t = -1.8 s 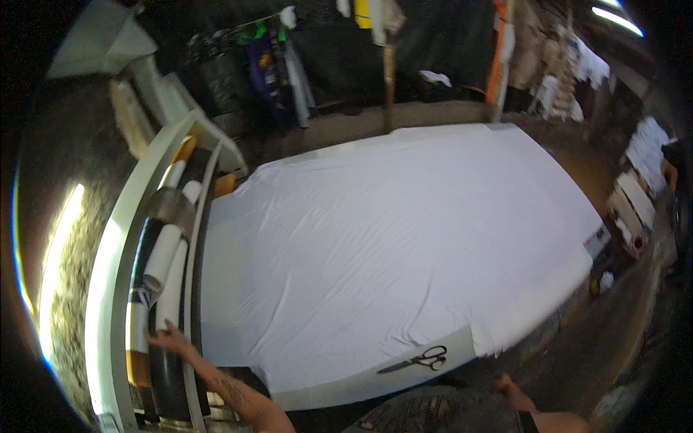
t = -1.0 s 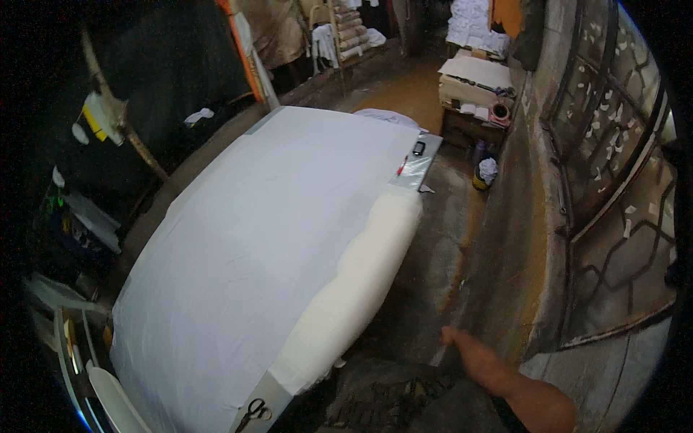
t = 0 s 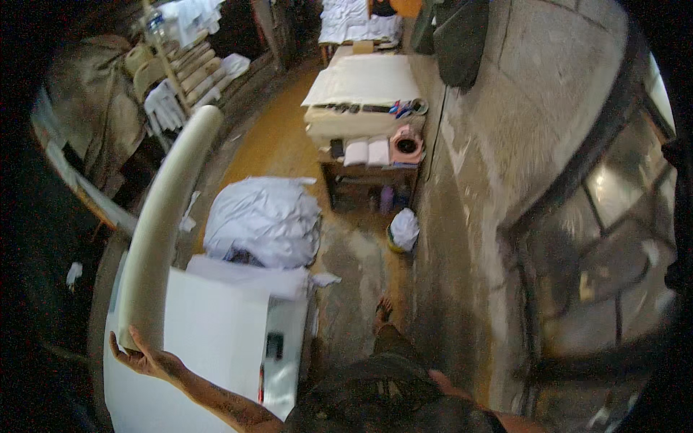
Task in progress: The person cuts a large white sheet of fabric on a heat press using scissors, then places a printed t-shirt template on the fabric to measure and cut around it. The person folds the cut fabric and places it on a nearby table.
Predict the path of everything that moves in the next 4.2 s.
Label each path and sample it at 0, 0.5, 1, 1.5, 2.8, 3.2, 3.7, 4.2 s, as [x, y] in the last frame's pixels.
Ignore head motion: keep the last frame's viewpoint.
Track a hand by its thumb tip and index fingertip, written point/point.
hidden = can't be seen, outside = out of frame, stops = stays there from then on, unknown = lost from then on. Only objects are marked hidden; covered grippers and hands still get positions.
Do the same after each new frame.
cream transfer paper sheet: [159, 222] [315, 123] [307, 69] [356, 61] [329, 69] [329, 69] hidden hidden
large white fabric sheet: [189, 363] [189, 363] [189, 363] [189, 363] [189, 363] [189, 363] [158, 370] [157, 366]
left hand: [129, 330]/[111, 330] [230, 166]/[215, 169] [287, 97]/[272, 95] [349, 113]/[347, 111] [259, 264]/[262, 265] [246, 281]/[251, 282] [249, 287]/[255, 288] [263, 286]/[268, 286]
right hand: [428, 368]/[431, 368] [368, 135]/[355, 138] [340, 75]/[344, 79] [402, 115]/[409, 117] [292, 130]/[290, 128] [198, 215]/[200, 217] [156, 245]/[164, 244] [165, 239]/[170, 237]

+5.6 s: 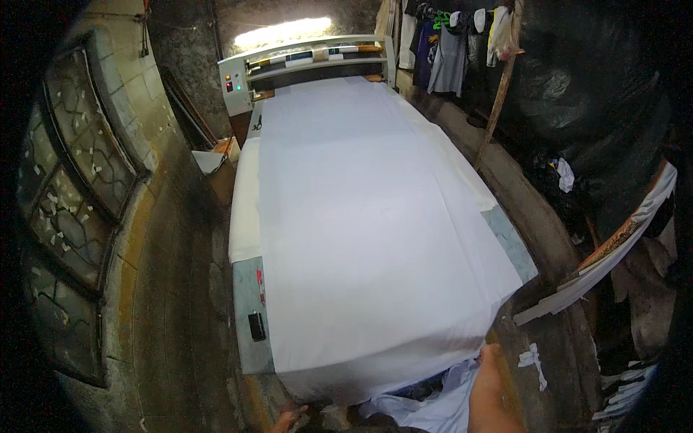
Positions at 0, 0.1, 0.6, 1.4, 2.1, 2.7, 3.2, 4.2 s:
large white fabric sheet: [363, 200] [363, 200] [367, 197] [363, 187] [363, 187] [363, 187] [363, 187] [344, 148]
left hand: [303, 402]/[291, 399] [297, 390]/[278, 388] [293, 369]/[284, 367] [277, 417]/[268, 414] [231, 388]/[232, 387] [210, 343]/[214, 345] [189, 280]/[192, 283] [216, 193]/[218, 196]
right hand: [486, 335]/[489, 339] [483, 330]/[489, 329] [476, 306]/[478, 310] [404, 397]/[409, 398] [355, 388]/[364, 387] [243, 339]/[254, 337] [265, 220]/[274, 218] [302, 170]/[313, 171]

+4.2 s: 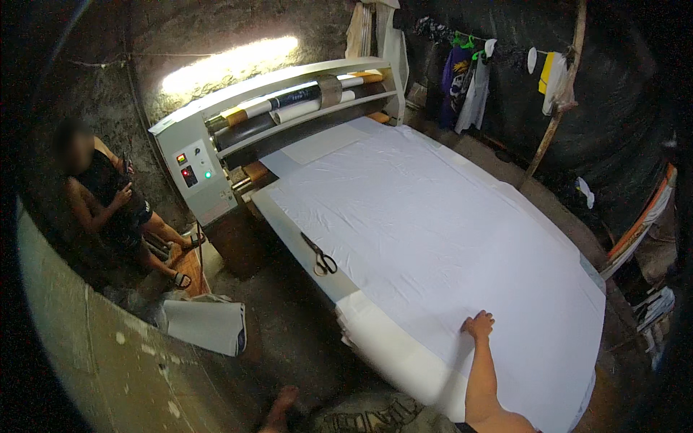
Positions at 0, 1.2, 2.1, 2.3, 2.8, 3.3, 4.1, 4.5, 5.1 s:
large white fabric sheet: [455, 254] [423, 223] [446, 225] [447, 221] [358, 176] stops
left hand: [294, 386]/[295, 385] [258, 76]/[261, 80] [292, 120]/[318, 127] [305, 177]/[311, 172] [295, 219]/[297, 207] [290, 209]/[290, 200] stops
right hand: [468, 320]/[482, 315] [402, 271]/[415, 270] [387, 255]/[403, 253] [386, 251]/[402, 248] [384, 263]/[400, 263] [388, 268]/[396, 272] [392, 267]/[405, 269] [388, 255]/[403, 259] [388, 257]/[403, 257]

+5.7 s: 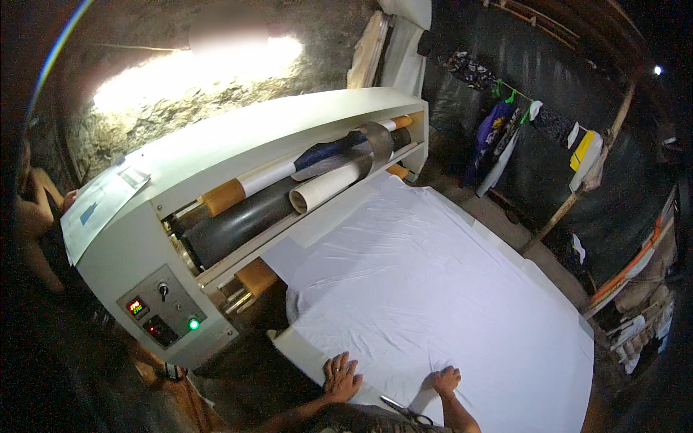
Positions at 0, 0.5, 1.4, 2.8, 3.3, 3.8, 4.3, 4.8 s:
large white fabric sheet: [460, 314] [460, 314] [460, 314] [443, 312] [441, 309] [448, 303] [444, 305] [433, 295]
left hand: [361, 376]/[354, 361] [359, 377]/[352, 361] [358, 376]/[351, 361] [321, 317]/[310, 308] [302, 291]/[297, 295] [293, 279]/[288, 280] [292, 290]/[286, 283] [289, 277]/[279, 266]
right hand: [435, 375]/[448, 369] [430, 374]/[443, 370] [427, 371]/[443, 364] [398, 377]/[402, 367] [397, 373]/[399, 368] [403, 368]/[406, 359] [393, 372]/[391, 361] [390, 370]/[389, 359]

